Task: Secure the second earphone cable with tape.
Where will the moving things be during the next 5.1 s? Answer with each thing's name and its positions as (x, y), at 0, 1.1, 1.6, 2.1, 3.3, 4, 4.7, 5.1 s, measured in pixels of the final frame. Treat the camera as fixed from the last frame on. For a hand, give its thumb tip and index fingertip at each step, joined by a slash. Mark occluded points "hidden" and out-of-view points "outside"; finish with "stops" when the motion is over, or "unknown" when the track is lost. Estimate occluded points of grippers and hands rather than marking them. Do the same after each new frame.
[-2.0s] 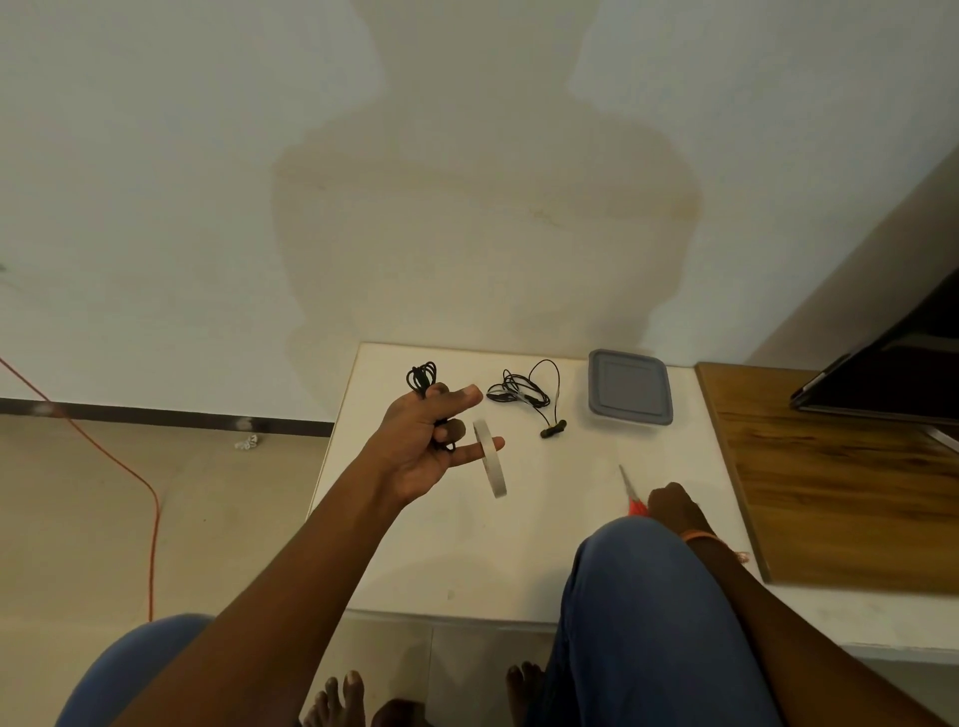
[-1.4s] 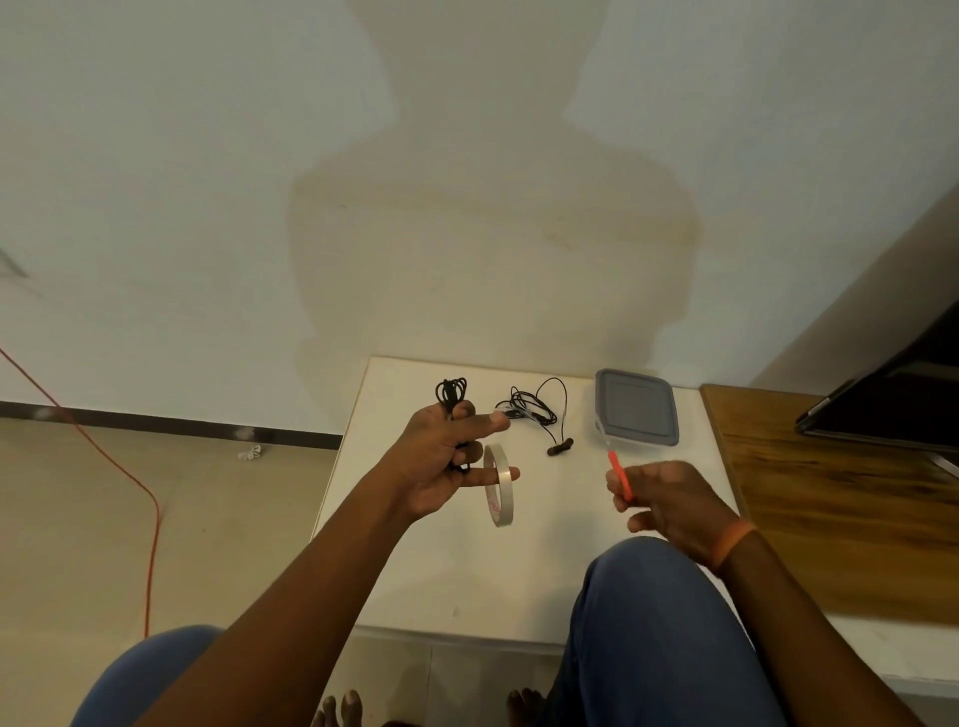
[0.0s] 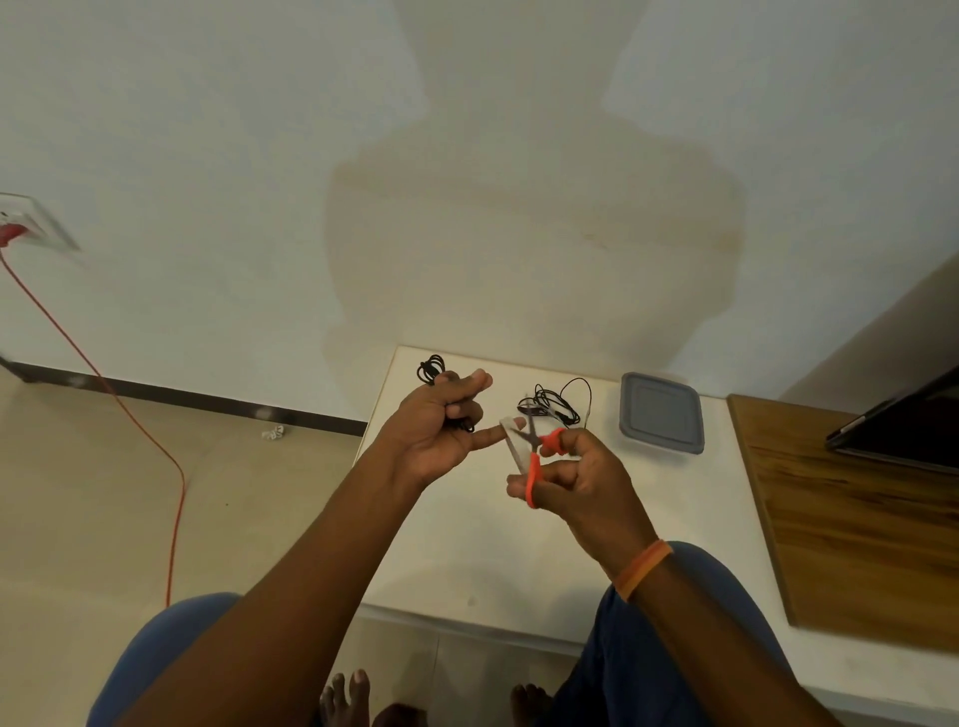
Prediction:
black coiled earphones: (441, 384) (450, 371) (465, 370) (496, 399) (473, 384) (497, 411) (486, 407) (462, 406)
roll of clear tape: (515, 450) (517, 459) (512, 467) (519, 510) (578, 461) (663, 483) stops
orange-handled scissors: (536, 454) (533, 500) (583, 486) (572, 499) (623, 463) (696, 542) (688, 538) (680, 536)
left hand: (490, 384)/(456, 390) (486, 368)/(474, 372) (503, 388)/(472, 387) (527, 441)/(493, 421) (510, 390)/(488, 395) (540, 422)/(503, 422) (538, 414)/(493, 417) (518, 405)/(474, 416)
right hand: (508, 479)/(537, 444) (510, 529)/(511, 480) (583, 529)/(592, 481) (577, 533)/(600, 508) (619, 479)/(627, 498) (694, 561)/(710, 569) (539, 425)/(553, 395) (522, 429)/(521, 433)

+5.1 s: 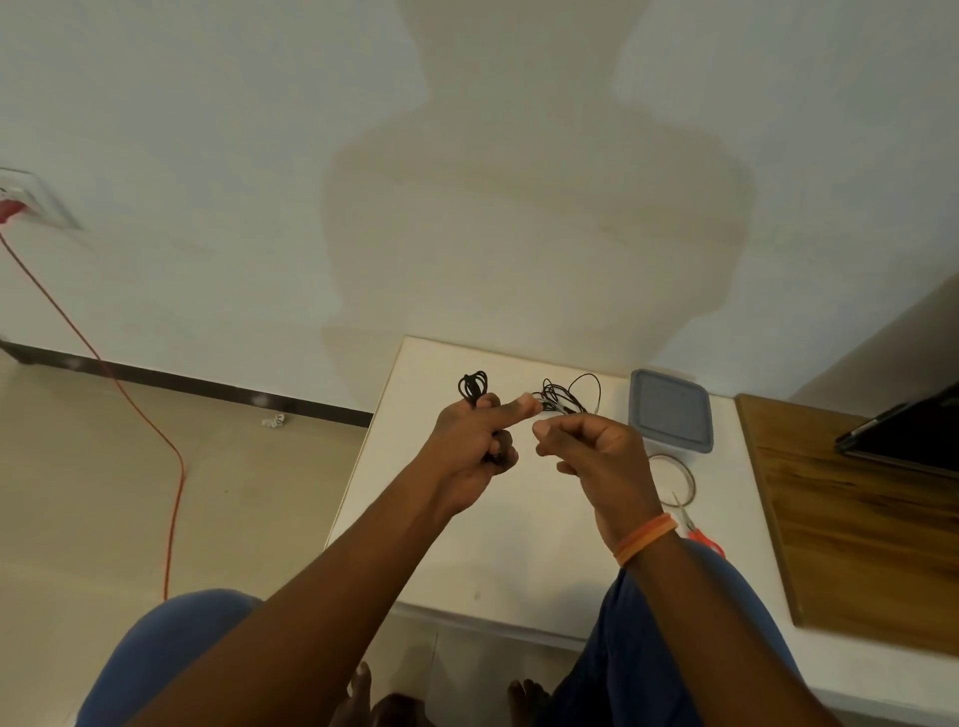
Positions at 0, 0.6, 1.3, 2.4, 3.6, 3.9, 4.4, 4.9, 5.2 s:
black coiled earphones: (477, 399) (493, 400) (514, 436) (514, 459) (521, 454) (521, 459) (528, 433) (533, 417) (503, 387)
left hand: (534, 399)/(488, 409) (541, 409)/(500, 414) (513, 437)/(530, 438) (528, 446)/(541, 460) (523, 446)/(531, 456) (521, 448)/(531, 459) (533, 414)/(540, 434) (532, 394)/(546, 422) (495, 372)/(533, 386)
right hand: (538, 424)/(537, 428) (546, 439)/(541, 430) (559, 422)/(554, 407) (543, 442)/(534, 420) (544, 453)/(542, 437) (543, 465)/(546, 456) (554, 442)/(551, 414) (561, 429)/(559, 404) (556, 420)/(560, 416)

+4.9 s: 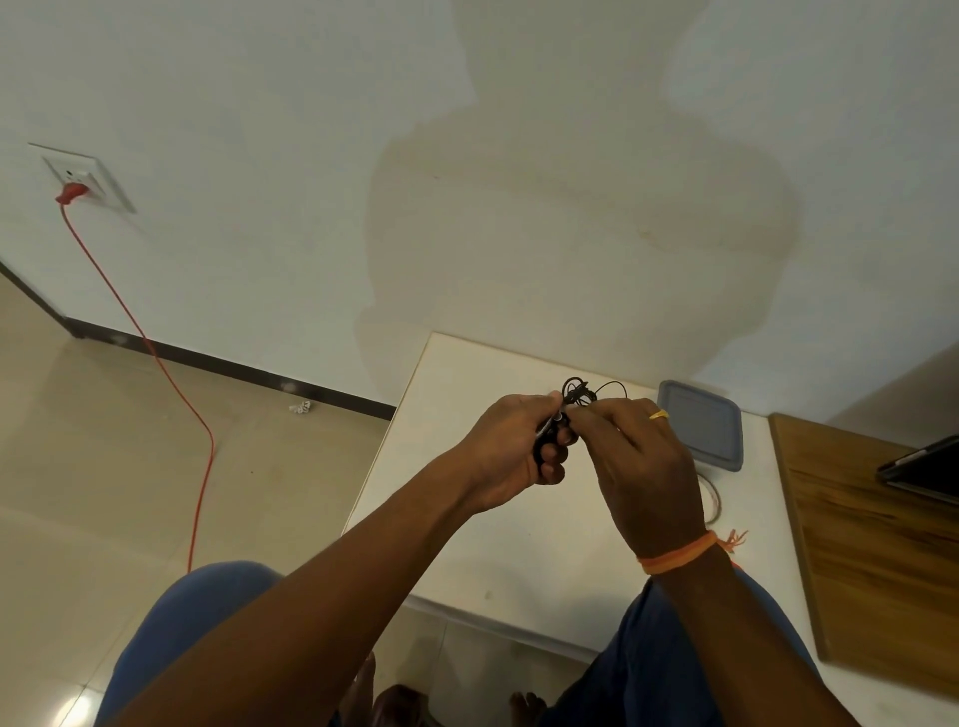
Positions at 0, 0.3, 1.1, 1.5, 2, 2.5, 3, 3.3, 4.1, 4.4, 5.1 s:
black coiled earphones: (557, 420) (529, 388) (574, 399) (585, 406) (574, 401) (582, 400) (593, 412) (582, 413) (567, 422) (568, 428) (553, 443)
left hand: (558, 397)/(570, 426) (521, 372)/(560, 389) (561, 377)/(577, 415) (576, 391)/(601, 407) (566, 376)/(602, 382) (567, 381)/(591, 380) (592, 386)/(607, 358) (579, 389)/(563, 337) (572, 392)/(573, 416) (559, 405)/(555, 415) (552, 422)/(550, 438)
right hand: (585, 434)/(585, 408) (582, 424)/(585, 420) (580, 414)/(569, 402) (580, 412)/(564, 403) (585, 402)/(574, 411) (583, 405)/(573, 393) (586, 407)/(573, 382) (580, 416)/(564, 401) (587, 400)/(565, 402) (572, 433)/(567, 415) (560, 450)/(562, 432)

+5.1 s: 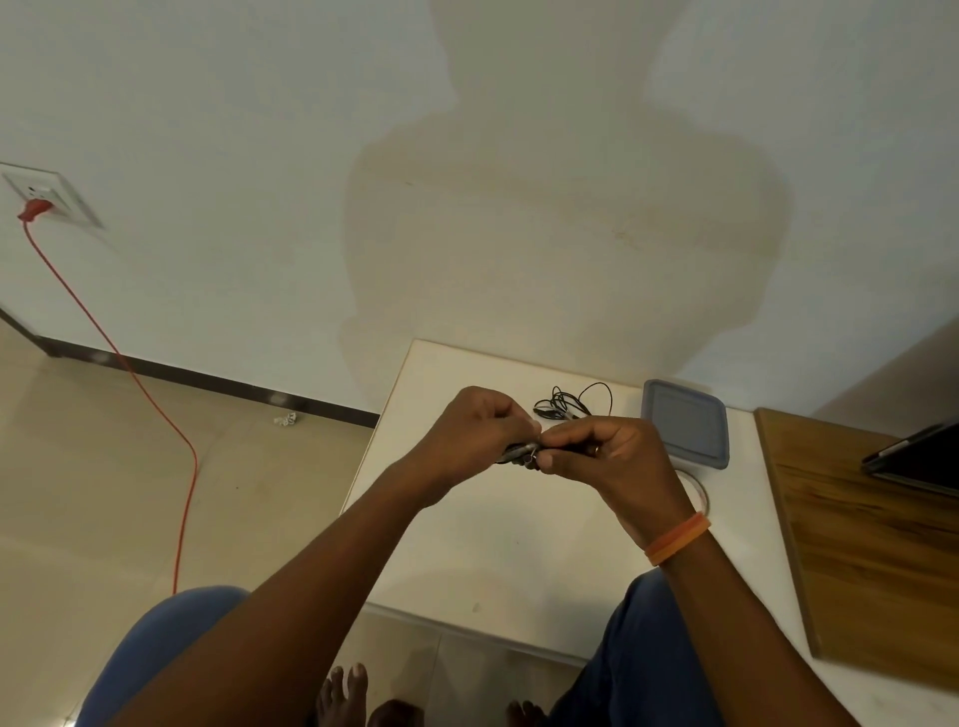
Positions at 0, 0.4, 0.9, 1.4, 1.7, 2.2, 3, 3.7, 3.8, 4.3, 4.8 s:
black coiled earphones: (533, 451) (534, 458) (531, 462) (542, 443) (543, 442) (558, 430) (534, 444) (518, 455) (518, 452) (513, 461) (509, 466)
left hand: (531, 430)/(530, 446) (518, 432)/(531, 454) (519, 414)/(528, 429) (549, 441)/(550, 439) (537, 422)/(538, 435) (538, 419)/(537, 430) (535, 422)/(543, 431) (529, 432)/(514, 432) (526, 430)/(520, 431) (520, 443)/(540, 446) (515, 467)/(515, 469)
right hand: (540, 459)/(542, 440) (539, 460)/(539, 445) (530, 464)/(560, 429) (542, 445)/(573, 412) (540, 447)/(567, 418) (548, 442)/(549, 422) (546, 436)/(547, 426) (545, 438)/(547, 439) (543, 438)/(545, 440) (533, 442)/(543, 442) (519, 463)/(522, 453)

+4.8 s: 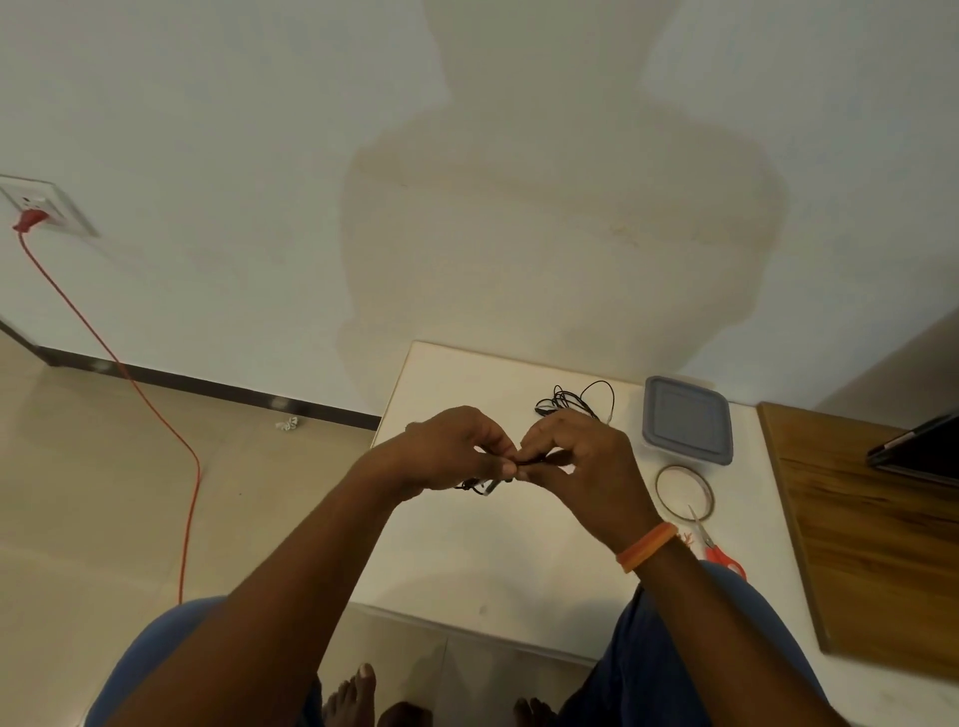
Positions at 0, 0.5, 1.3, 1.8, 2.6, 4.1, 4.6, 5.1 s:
black coiled earphones: (509, 468) (544, 446) (527, 441) (476, 451) stops
black coiled earphones: (571, 402) (571, 402) (571, 402) (571, 402) (569, 401) (499, 424) (495, 419) (500, 406)
left hand: (516, 468)/(516, 471) (522, 441)/(530, 460) (499, 449)/(479, 435) (527, 452)/(528, 454) (513, 447)/(518, 452) (486, 437)/(486, 429) (491, 437)/(495, 430) (492, 424)/(499, 415)
right hand: (520, 465)/(522, 454) (528, 457)/(539, 425) (601, 420)/(608, 410) (610, 415)/(611, 401) (577, 414)/(582, 433) (503, 438)/(492, 432) (503, 432)/(489, 423) (512, 426)/(493, 421)

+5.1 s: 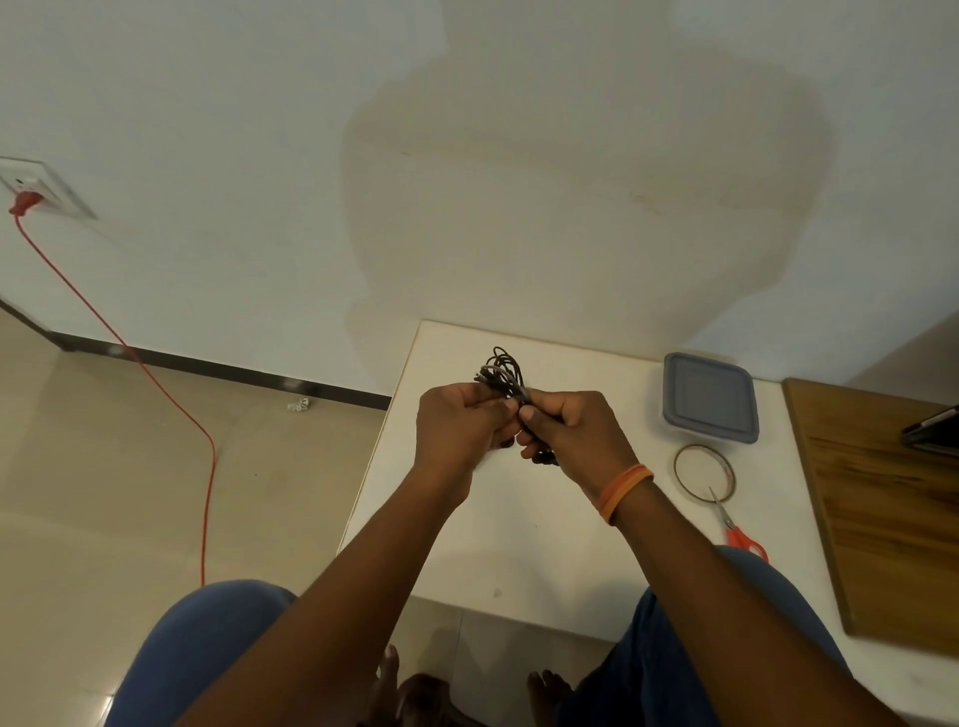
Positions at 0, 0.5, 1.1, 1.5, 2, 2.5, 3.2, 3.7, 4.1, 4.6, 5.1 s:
black coiled earphones: (515, 394) (511, 381) (518, 369) (513, 373) (518, 363) (516, 365) (521, 362) (522, 350) (517, 351) (508, 352) (516, 352)
left hand: (506, 409)/(513, 398) (511, 390)/(512, 387) (508, 392)/(519, 385) (513, 390)/(519, 398) (520, 377)/(523, 380) (508, 382)/(517, 378) (495, 383)/(499, 398) (521, 380)/(522, 377) (518, 376)/(520, 364) (516, 372)/(529, 370) (521, 367)/(535, 371)
right hand: (526, 410)/(507, 405) (517, 399)/(505, 375) (528, 383)/(512, 366) (521, 382)/(509, 386) (534, 370)/(528, 335) (531, 374)/(533, 374) (536, 368)/(542, 371) (540, 359)/(543, 365) (535, 360)/(539, 366) (523, 365)/(530, 372) (527, 367)/(542, 376)

